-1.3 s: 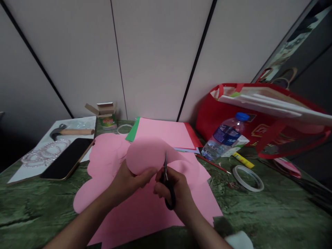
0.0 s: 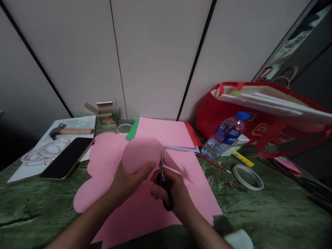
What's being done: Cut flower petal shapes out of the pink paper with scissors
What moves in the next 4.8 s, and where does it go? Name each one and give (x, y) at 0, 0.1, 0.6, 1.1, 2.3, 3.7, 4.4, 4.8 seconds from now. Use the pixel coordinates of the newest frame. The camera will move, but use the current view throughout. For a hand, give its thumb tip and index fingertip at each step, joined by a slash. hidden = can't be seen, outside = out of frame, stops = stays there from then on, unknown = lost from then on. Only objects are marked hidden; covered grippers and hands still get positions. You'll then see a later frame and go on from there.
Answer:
pink paper scraps: (177, 165) (175, 165) (175, 167) (175, 167) (176, 172) (177, 169) stops

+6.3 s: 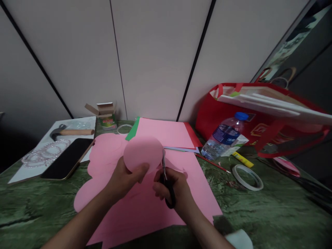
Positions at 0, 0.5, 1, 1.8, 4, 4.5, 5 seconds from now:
black-handled scissors: (166, 179) (164, 180) (166, 178) (167, 178) hidden (285, 175) (198, 170)
round pink paper cutout: (143, 155) (142, 155) (145, 158) (146, 157) (128, 159) (125, 162) hidden
pink paper scraps: (176, 167) (175, 166) (175, 163) (176, 163) hidden (261, 210) (261, 210)
left hand: (148, 166)/(142, 175) (148, 162)/(146, 169) (152, 169)/(148, 162) (152, 167)/(148, 169) (125, 143)/(127, 141) unknown

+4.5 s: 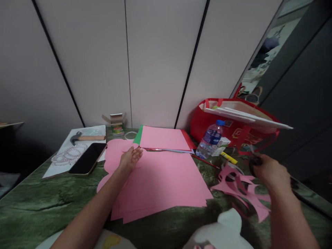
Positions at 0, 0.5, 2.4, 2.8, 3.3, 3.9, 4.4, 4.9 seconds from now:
black-handled scissors: (255, 163) (194, 165) hidden (197, 149) (181, 162) (177, 169) stops
large pink paper sheet: (161, 180) (161, 180) (169, 137) (159, 132) (138, 128) (136, 135) (144, 136) (144, 137)
right hand: (249, 161)/(253, 156) (192, 165)/(193, 161) unknown

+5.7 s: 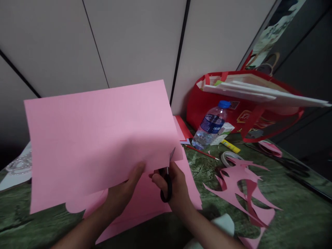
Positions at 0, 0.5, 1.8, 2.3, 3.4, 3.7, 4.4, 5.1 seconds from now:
large pink paper sheet: (106, 141) (102, 142) (96, 146) (97, 146) (98, 145) (96, 143) (94, 140) (94, 137)
left hand: (141, 162)/(134, 160) (142, 163)/(131, 159) (144, 164)/(136, 163) (143, 162)/(138, 163) (143, 163)/(138, 165) (143, 162)/(137, 160) (143, 163)/(136, 163) (143, 161)/(141, 161)

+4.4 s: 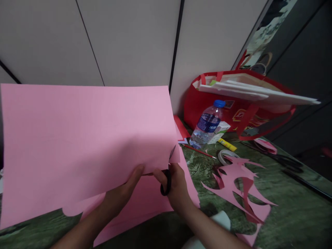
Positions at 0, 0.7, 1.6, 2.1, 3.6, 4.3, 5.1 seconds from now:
large pink paper sheet: (91, 143) (90, 140) (88, 136) (88, 134) hidden (88, 131) (88, 129)
right hand: (152, 169)/(156, 167) (151, 169)/(154, 172) (150, 174)/(150, 170) (149, 174)/(155, 174) (151, 172)/(154, 175) (154, 171)/(155, 174) (153, 173)/(158, 172)

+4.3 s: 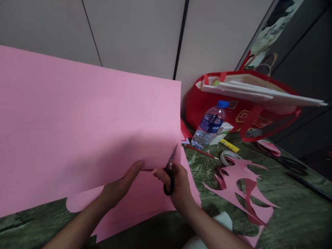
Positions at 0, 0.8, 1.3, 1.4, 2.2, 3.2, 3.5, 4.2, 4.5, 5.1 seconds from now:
large pink paper sheet: (91, 127) (91, 125) (91, 120) (91, 120) (93, 122) (96, 118) (93, 116) (87, 109) (86, 107) (87, 102)
left hand: (141, 160)/(138, 158) (140, 159)/(140, 161) (140, 158)/(143, 166) (140, 159)/(143, 166) (141, 160)/(144, 166) (136, 157)/(133, 156) (134, 157)/(131, 156) (130, 155)/(125, 153) (129, 153)/(125, 152) (129, 155)/(123, 152)
right hand: (155, 169)/(156, 172) (154, 170)/(160, 170) (155, 170)/(165, 163) (155, 169)/(166, 164) (156, 170)/(164, 162) (154, 171)/(164, 162) (155, 171)/(164, 162) (152, 172)/(163, 161) (152, 172)/(164, 160) (152, 173)/(164, 159)

